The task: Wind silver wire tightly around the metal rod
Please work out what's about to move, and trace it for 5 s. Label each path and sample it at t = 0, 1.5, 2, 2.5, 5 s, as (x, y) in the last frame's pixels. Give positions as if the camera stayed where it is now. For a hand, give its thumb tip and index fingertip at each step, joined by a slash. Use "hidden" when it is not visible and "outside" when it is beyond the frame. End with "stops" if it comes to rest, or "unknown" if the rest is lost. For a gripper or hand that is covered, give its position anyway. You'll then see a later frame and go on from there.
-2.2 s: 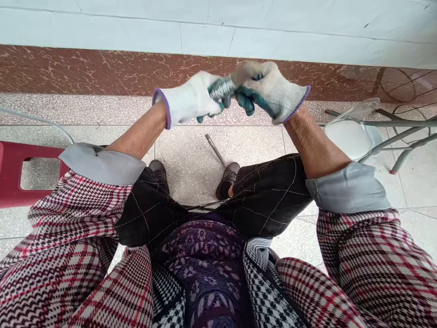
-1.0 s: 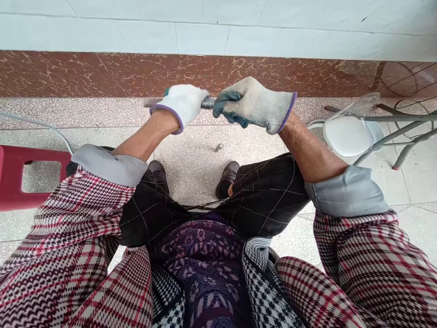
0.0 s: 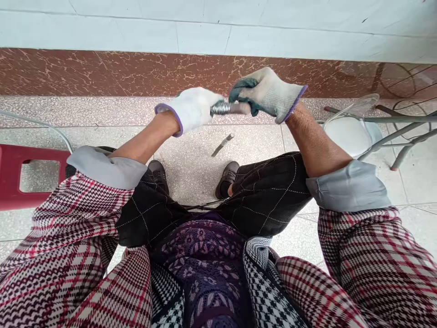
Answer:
metal rod with wire coil: (208, 108) (197, 110) (200, 59) (214, 94) (211, 105)
thin silver wire: (227, 103) (217, 110) (215, 84) (229, 91) (226, 98)
small thin stick: (223, 145) (209, 150) (223, 142) (210, 150) (207, 142)
left hand: (222, 123)/(219, 114) (205, 116)/(206, 114) (207, 84)/(210, 73) (214, 110)/(222, 106) (212, 120)/(219, 118)
right hand: (231, 100)/(233, 102) (221, 110)/(221, 114) (223, 105)/(222, 108) (227, 95)/(232, 94) (233, 91)/(231, 96)

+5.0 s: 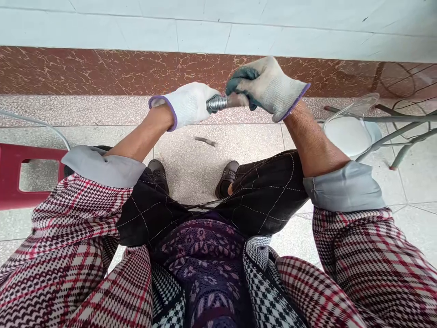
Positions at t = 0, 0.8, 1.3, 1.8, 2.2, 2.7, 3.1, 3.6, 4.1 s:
metal rod with wire coil: (210, 105) (209, 106) (190, 69) (213, 96) (191, 103) (210, 74) (207, 65) (173, 41) (179, 43)
thin silver wire: (225, 97) (225, 98) (206, 89) (230, 94) (215, 105) (218, 81) (221, 74) (208, 70) (220, 65)
small thin stick: (206, 141) (213, 148) (210, 138) (218, 149) (218, 149) (209, 138) (217, 147) stops
left hand: (211, 119)/(218, 117) (210, 115)/(213, 116) (201, 88)/(199, 76) (213, 111)/(220, 108) (203, 109)/(201, 106) (215, 97)/(218, 90) (227, 95)/(218, 75) (192, 54)/(200, 35) (202, 60)/(204, 46)
right hand: (232, 90)/(230, 95) (228, 94)/(231, 96) (216, 105)/(218, 110) (222, 95)/(238, 96) (222, 111)/(222, 115) (217, 84)/(222, 87) (219, 70)/(224, 79) (210, 92)/(213, 94) (226, 88)/(228, 86)

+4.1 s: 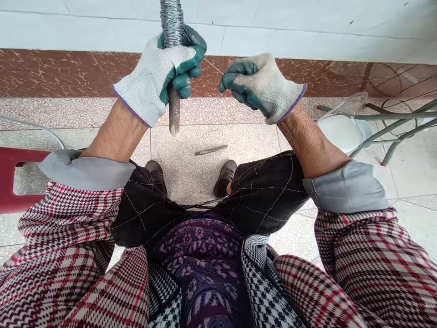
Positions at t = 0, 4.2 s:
metal rod with wire coil: (173, 46) (157, 54)
thin silver wire: (214, 67) (231, 77)
left hand: (196, 62)/(198, 48) (178, 62)/(176, 60)
right hand: (221, 89)/(222, 87) (280, 94)/(273, 89)

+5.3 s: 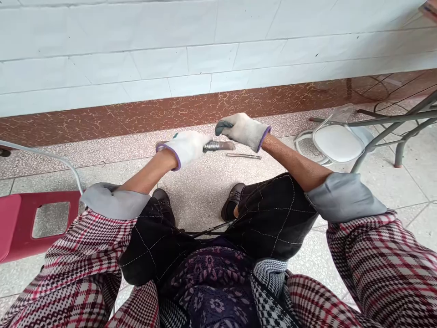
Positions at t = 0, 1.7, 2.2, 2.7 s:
metal rod with wire coil: (198, 146) (179, 142) (192, 124) (201, 126)
thin silver wire: (215, 139) (198, 143) (202, 133) (211, 129)
small thin stick: (243, 156) (243, 156) (207, 173) (221, 173)
left hand: (201, 153)/(206, 152) (184, 147)/(185, 148) (193, 131)/(194, 130) (204, 139)/(207, 135)
right hand: (220, 134)/(218, 139) (207, 145)/(206, 150) (210, 143)/(207, 149) (218, 132)/(213, 136)

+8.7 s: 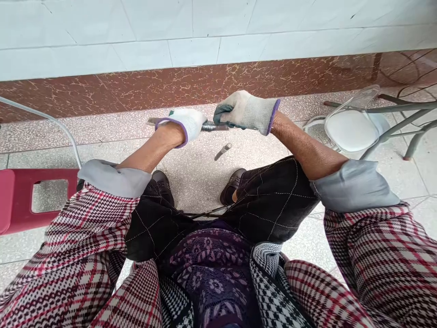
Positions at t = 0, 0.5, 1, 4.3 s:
metal rod with wire coil: (195, 125) (189, 80) (207, 115) (197, 135)
thin silver wire: (212, 123) (206, 94) (217, 108) (215, 128)
small thin stick: (223, 151) (220, 141) (219, 147) (221, 146)
left hand: (199, 131)/(198, 128) (200, 100)/(200, 93) (205, 128)/(209, 125) (195, 141)/(199, 142)
right hand: (218, 120)/(219, 125) (218, 116)/(213, 118) (222, 109)/(222, 113) (219, 123)/(217, 127)

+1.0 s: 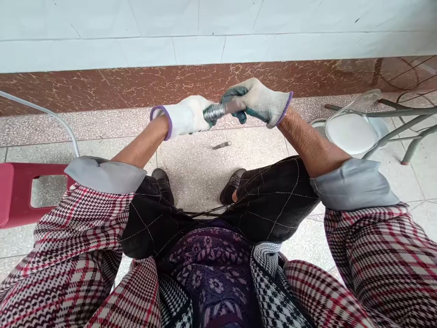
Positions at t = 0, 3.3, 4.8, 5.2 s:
metal rod with wire coil: (210, 114) (199, 134) (212, 130) (196, 113)
thin silver wire: (221, 107) (217, 127) (227, 125) (209, 121)
small thin stick: (221, 146) (223, 145) (237, 143) hidden
left hand: (208, 127)/(211, 124) (197, 140)/(201, 141) (213, 136)/(212, 132) (203, 122)/(202, 122)
right hand: (225, 108)/(225, 112) (222, 122)/(219, 126) (234, 119)/(229, 123) (215, 132)/(213, 137)

